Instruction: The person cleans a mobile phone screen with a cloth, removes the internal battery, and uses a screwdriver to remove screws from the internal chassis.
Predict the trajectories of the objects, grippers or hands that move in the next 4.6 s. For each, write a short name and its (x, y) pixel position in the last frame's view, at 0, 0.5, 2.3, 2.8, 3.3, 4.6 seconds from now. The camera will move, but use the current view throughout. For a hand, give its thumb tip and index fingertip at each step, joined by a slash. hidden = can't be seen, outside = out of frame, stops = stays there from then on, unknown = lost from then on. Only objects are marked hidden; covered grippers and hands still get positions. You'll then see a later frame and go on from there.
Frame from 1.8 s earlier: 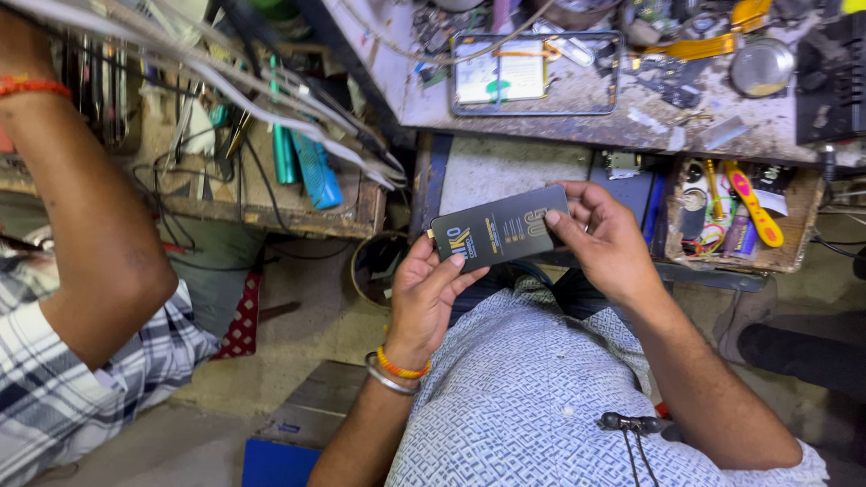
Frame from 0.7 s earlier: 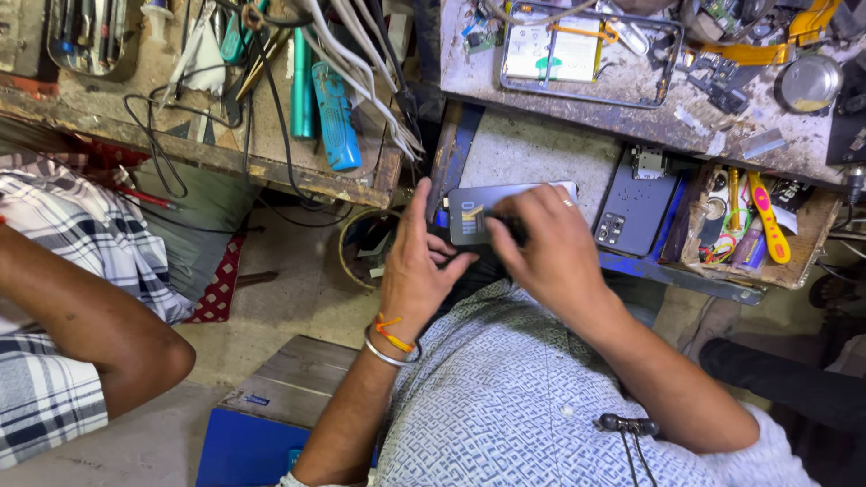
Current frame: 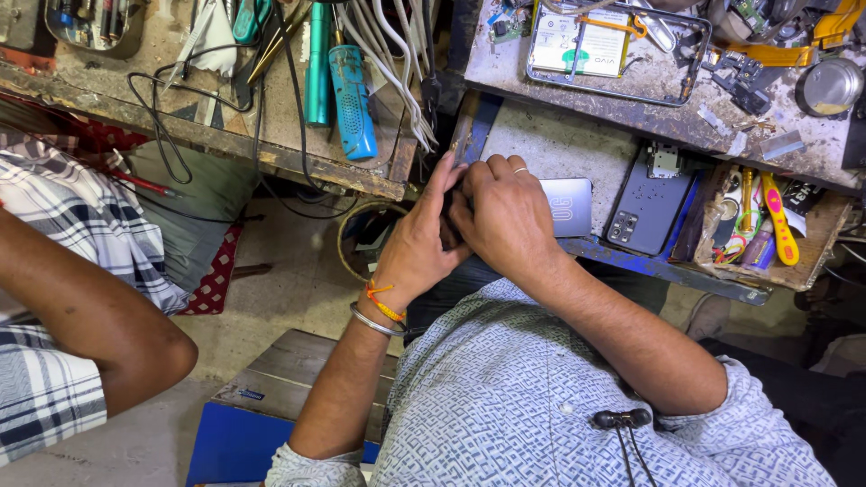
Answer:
white protective sleeve: hidden hidden hidden (398, 323) (431, 358) (383, 236)
Valite tempered glass screen protector: hidden hidden hidden hidden (432, 306) (491, 212)
left hand: (478, 245)/(446, 151) (473, 248)/(444, 145) (435, 292)/(434, 288) (369, 334)/(363, 318) (436, 334)/(439, 323) (398, 268)/(398, 262)
right hand: (459, 201)/(476, 190) (483, 197)/(498, 197) (764, 253)/(785, 244) (505, 296)/(496, 267) (466, 302)/(462, 289) (484, 214)/(508, 219)

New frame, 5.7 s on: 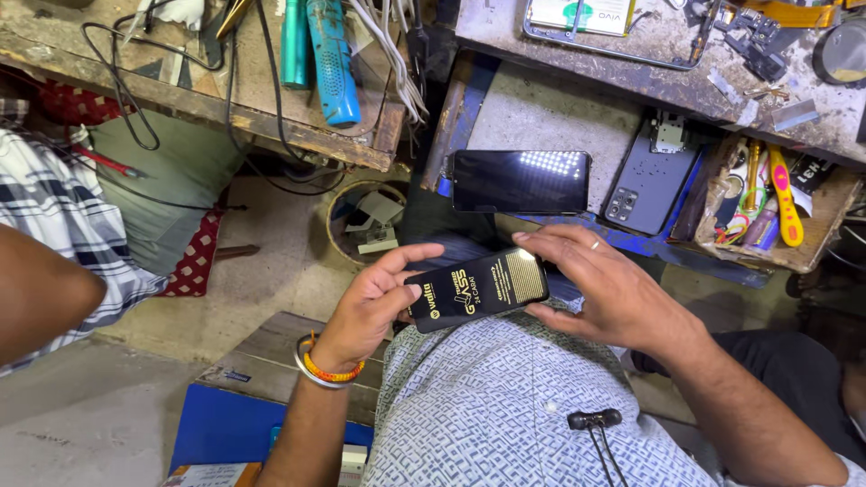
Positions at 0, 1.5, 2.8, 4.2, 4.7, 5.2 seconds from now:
Valite tempered glass screen protector: (476, 289) (467, 276) (518, 188) stops
left hand: (420, 291)/(442, 252) (529, 302)/(531, 294) (459, 233)/(440, 169) (461, 236)/(440, 124) stops
right hand: (534, 316)/(522, 238) (505, 302)/(484, 258) (572, 221)/(591, 160) stops

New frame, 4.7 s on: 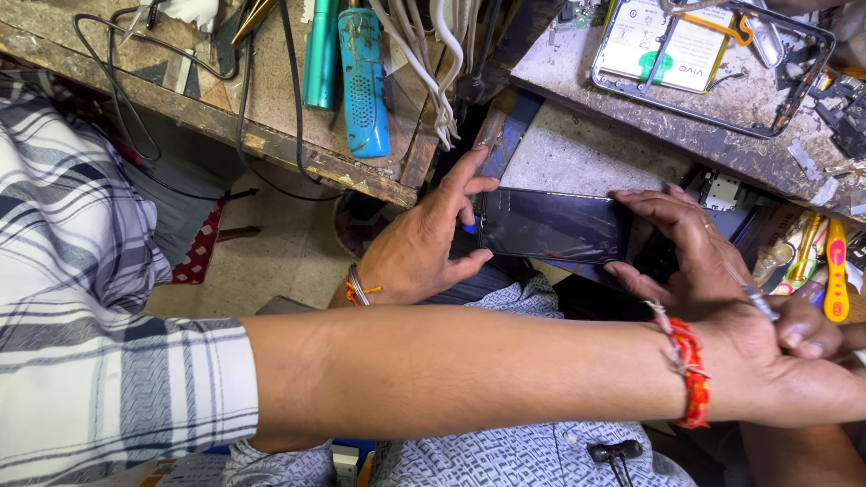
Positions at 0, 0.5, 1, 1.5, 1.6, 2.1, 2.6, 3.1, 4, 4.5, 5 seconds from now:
Valite tempered glass screen protector: (552, 226) (552, 225) (554, 221) (553, 221) (553, 221) (553, 221) (553, 220) (555, 220) (561, 218) (567, 219) (568, 220)

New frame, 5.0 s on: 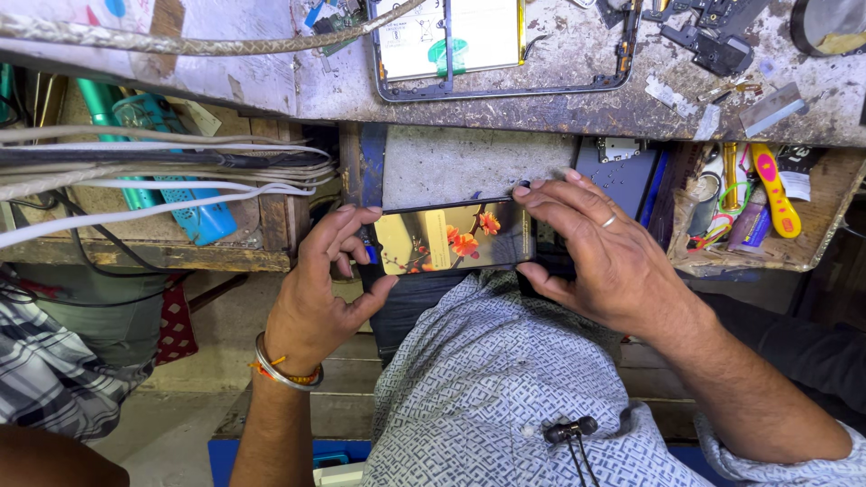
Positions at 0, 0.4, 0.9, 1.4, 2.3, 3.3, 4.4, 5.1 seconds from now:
right hand: (520, 273)/(530, 202) (520, 276)/(531, 205) (520, 275)/(530, 210) (522, 275)/(531, 215) (520, 276)/(527, 211) (514, 280)/(525, 228) (513, 284)/(528, 235) (517, 285)/(530, 234)

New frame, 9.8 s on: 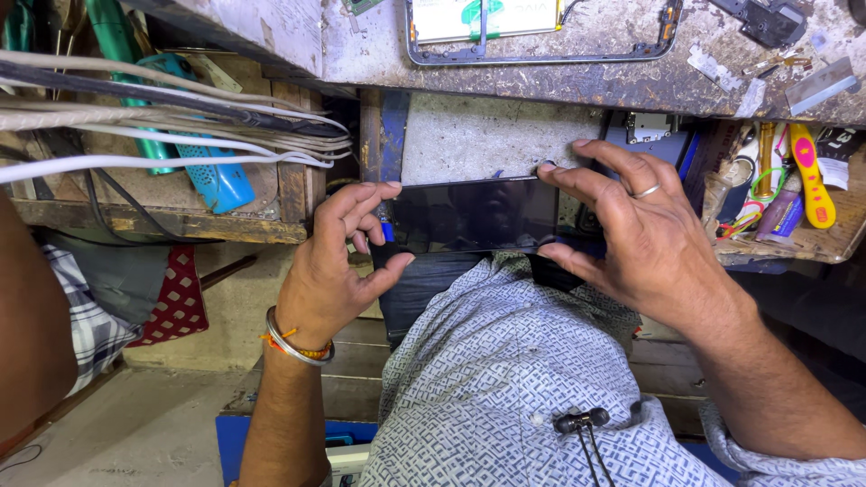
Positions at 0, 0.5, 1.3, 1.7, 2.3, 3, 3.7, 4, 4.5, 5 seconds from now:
left hand: (412, 261)/(370, 188) (411, 261)/(374, 188) (412, 261)/(369, 172) (479, 270)/(451, 169) (481, 267)/(494, 165) (479, 271)/(514, 204) (479, 272)/(521, 220) (480, 270)/(522, 223) (482, 270)/(524, 235) (479, 269)/(514, 253)
right hand: (545, 261)/(554, 172) (546, 258)/(550, 169) (542, 251)/(554, 148) (546, 256)/(555, 157) (546, 263)/(575, 172) (541, 261)/(571, 222) (542, 259)/(578, 227) (541, 257)/(579, 223) (540, 258)/(573, 224) (541, 260)/(571, 226)

